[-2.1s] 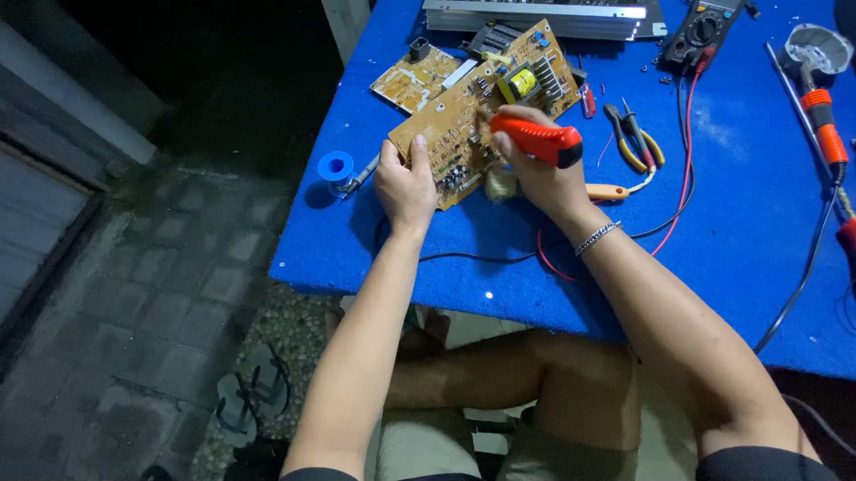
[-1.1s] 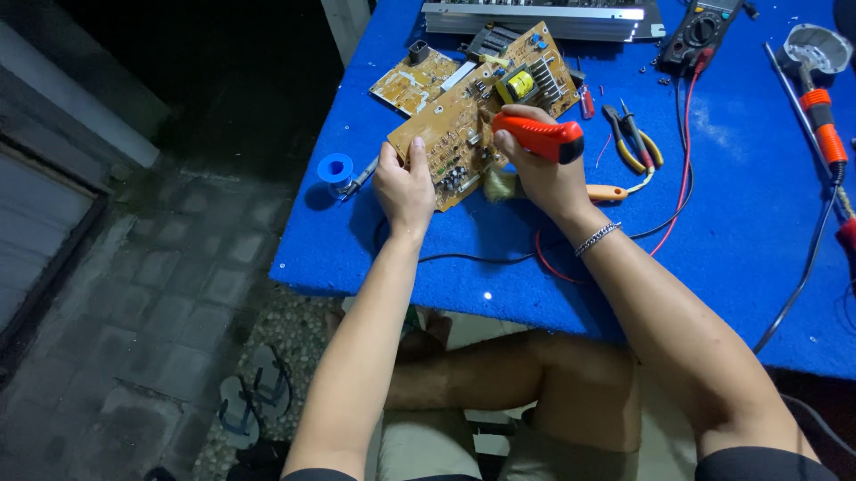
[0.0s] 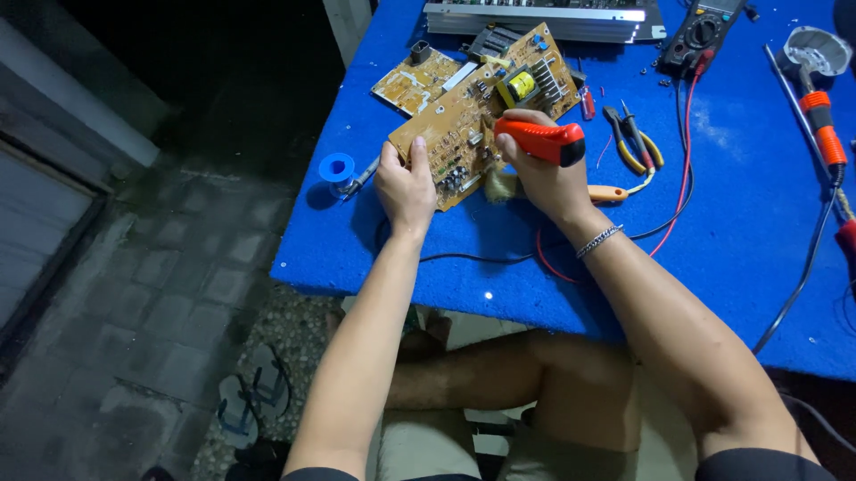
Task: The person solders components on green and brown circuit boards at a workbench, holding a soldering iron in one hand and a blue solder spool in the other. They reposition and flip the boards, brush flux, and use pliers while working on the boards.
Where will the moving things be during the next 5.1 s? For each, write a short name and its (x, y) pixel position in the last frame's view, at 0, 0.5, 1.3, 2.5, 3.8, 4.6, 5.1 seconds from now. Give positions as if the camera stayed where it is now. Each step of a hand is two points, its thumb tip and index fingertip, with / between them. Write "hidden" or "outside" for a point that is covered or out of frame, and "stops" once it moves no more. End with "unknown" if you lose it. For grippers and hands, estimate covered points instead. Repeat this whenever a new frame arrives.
large green and brown circuit board: (481, 115) (482, 115) (482, 115) (480, 115) (486, 116) (521, 112) (514, 175)
red utility knife: (539, 138) (536, 143) (535, 141) (544, 138) (641, 88) (637, 130) (634, 134)
left hand: (419, 137)/(412, 152) (421, 138)/(413, 152) (420, 137)/(412, 151) (419, 140)/(413, 154) (420, 138)/(413, 150) (465, 177)/(467, 167) (508, 271)/(513, 226)
right hand: (499, 139)/(505, 119) (496, 145)/(501, 121) (493, 144)/(499, 119) (503, 139)/(509, 119) (609, 80)/(638, 50) (654, 124)/(625, 105) (616, 130)/(632, 99)

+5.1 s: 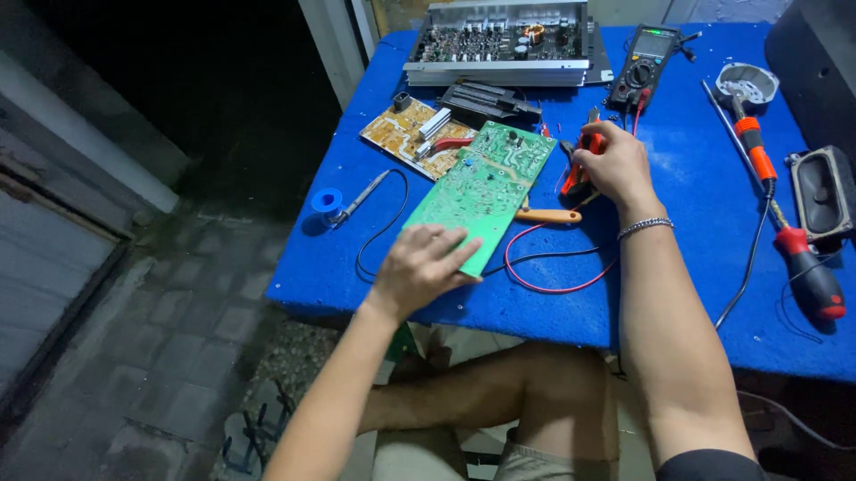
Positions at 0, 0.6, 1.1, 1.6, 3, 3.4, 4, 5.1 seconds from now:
large green and brown circuit board: (481, 196) (450, 198) stops
red utility knife: (582, 158) (587, 138) (574, 137) (560, 150) stops
orange soldering iron: (752, 139) (752, 139) (752, 139) (718, 130) (746, 99) (722, 94) (644, 63) (492, 139)
blue solder spool: (328, 206) (328, 206) (328, 206) (328, 206) (328, 206) (328, 206) (309, 210) (449, 149)
left hand: (478, 281)/(479, 240) (430, 297)/(420, 231) unknown
right hand: (576, 156)/(588, 129) (590, 143)/(592, 124) (597, 130)/(596, 127) (770, 141)/(703, 126) (779, 129)/(761, 115) (751, 119)/(729, 101) (677, 116)/(661, 108) (483, 155)/(487, 129)

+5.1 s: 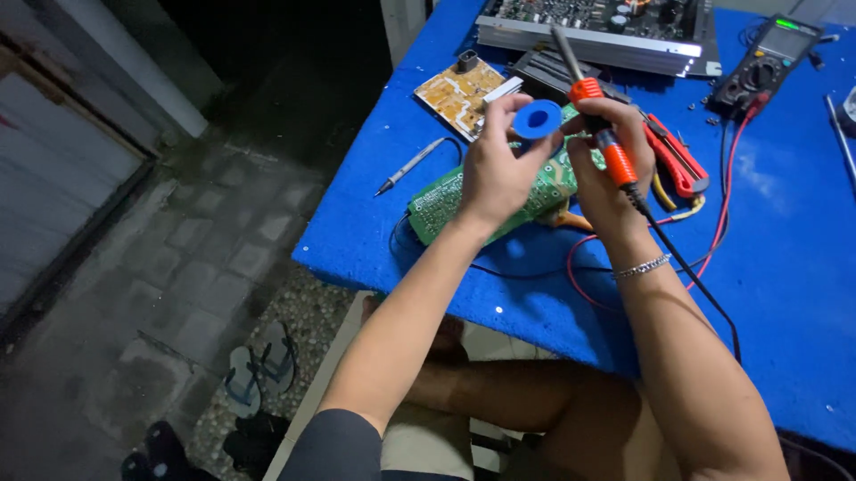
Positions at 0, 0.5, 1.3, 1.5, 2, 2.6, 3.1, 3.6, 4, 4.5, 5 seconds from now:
orange soldering iron: (598, 120) (585, 129) (636, 126) (649, 102) (647, 106) (608, 134) (607, 138) stops
blue solder spool: (535, 123) (500, 126) (451, 137) (447, 135) (452, 134) (464, 138) (466, 139) (466, 140) (468, 140) (469, 142) (476, 145)
left hand: (559, 135)/(531, 101) (529, 135)/(497, 109) (469, 143)/(441, 121) (466, 142)/(441, 114) (466, 152)/(458, 126) (472, 152)/(463, 128) (471, 154)/(465, 130) stops
right hand: (572, 136)/(588, 107) (570, 138)/(577, 112) (672, 101)/(657, 125) (694, 93)/(671, 104) (668, 95)/(668, 101) (620, 119)/(622, 134) (615, 123)/(619, 136) (615, 122)/(618, 138) (614, 123)/(617, 139) (610, 131)/(615, 142) (613, 132)/(617, 145)

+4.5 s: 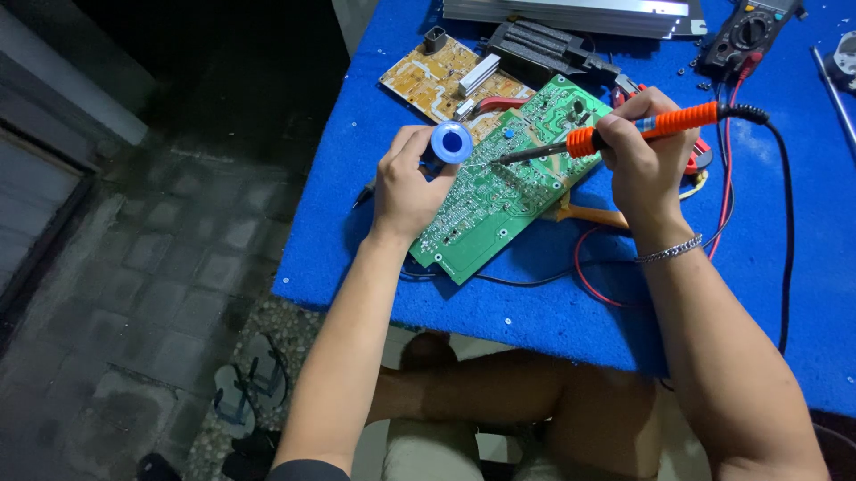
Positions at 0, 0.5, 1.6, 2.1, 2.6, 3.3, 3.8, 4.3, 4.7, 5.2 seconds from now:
orange soldering iron: (606, 136) (607, 136) (612, 133) (609, 135) (609, 135) (609, 134) (608, 134) (609, 134) (626, 108) (557, 122)
blue solder spool: (449, 144) (458, 147) (459, 147) (458, 147) (458, 147) (458, 146) (461, 149) (446, 135) (362, 132) (368, 151)
left hand: (459, 159)/(446, 132) (461, 159)/(450, 132) (465, 161)/(451, 140) (464, 161)/(451, 139) (465, 161)/(451, 140) (463, 161)/(451, 137) (466, 163)/(453, 136) (462, 154)/(444, 131) (381, 132)/(337, 112) (419, 186)/(383, 169)
right hand: (608, 118)/(613, 129) (610, 119)/(615, 132) (618, 114)/(621, 126) (616, 116)/(619, 128) (614, 116)/(619, 130) (615, 115)/(617, 130) (614, 116)/(617, 129) (615, 116)/(618, 129) (635, 98)/(634, 101) (530, 161)/(534, 119)

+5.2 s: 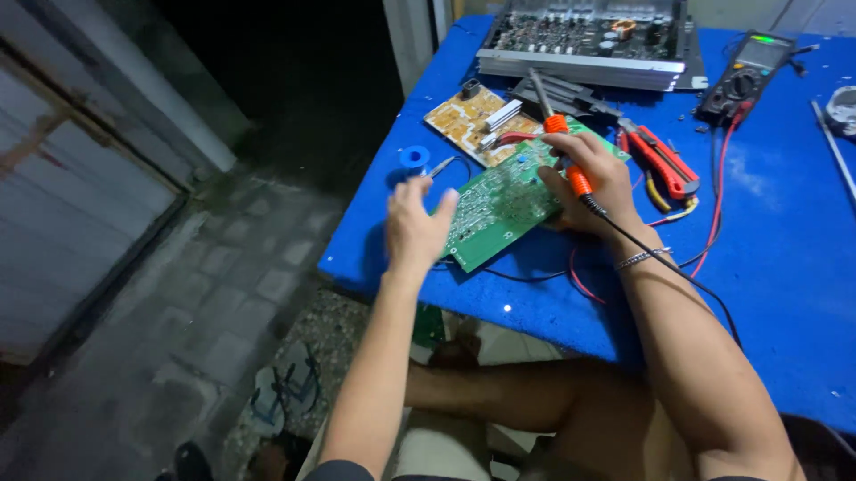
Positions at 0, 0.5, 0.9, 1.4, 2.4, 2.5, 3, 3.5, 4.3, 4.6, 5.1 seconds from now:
large green and brown circuit board: (519, 195) (524, 193) (515, 176) (497, 147) (534, 158) (527, 158) (507, 170) (531, 183) (532, 188) (526, 186) (521, 189)
orange soldering iron: (563, 144) (598, 115) (660, 108) (593, 126) (584, 129) (574, 135) (622, 131) (615, 131) (639, 121) (651, 126) (651, 149)
left hand: (452, 195)/(424, 181) (474, 192)/(458, 186) (463, 198)/(461, 178) (528, 202)/(500, 178) (521, 154)/(514, 140) (515, 154)/(508, 143) (495, 166)/(492, 155) (508, 182)/(509, 171) (498, 173)/(503, 176) (488, 167)/(497, 186) (477, 165)/(489, 174)
right hand: (542, 175)/(545, 142) (565, 148)/(580, 122) (624, 124)/(651, 93) (560, 163)/(588, 111) (555, 184)/(581, 113) (552, 187)/(575, 119) (621, 143)/(616, 120) (627, 139)/(607, 124) (690, 118)/(642, 105) (714, 113)/(653, 112) (718, 119)/(657, 145)

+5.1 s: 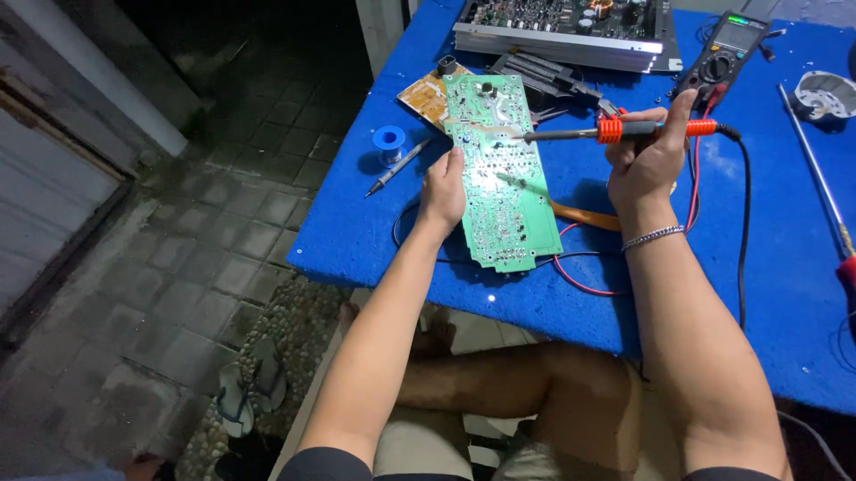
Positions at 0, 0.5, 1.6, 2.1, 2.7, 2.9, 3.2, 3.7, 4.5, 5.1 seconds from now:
orange soldering iron: (631, 130) (603, 143) (615, 158) (611, 160) (598, 162) (592, 167) (581, 170) stops
right hand: (699, 97)/(637, 125) (627, 105)/(601, 136) (637, 143)/(615, 146) (636, 143)/(612, 149) (622, 149)/(598, 152) (614, 152)/(592, 156) (600, 157)/(582, 161) (598, 164)/(587, 172) (601, 164)/(585, 169) (599, 158)/(582, 165)

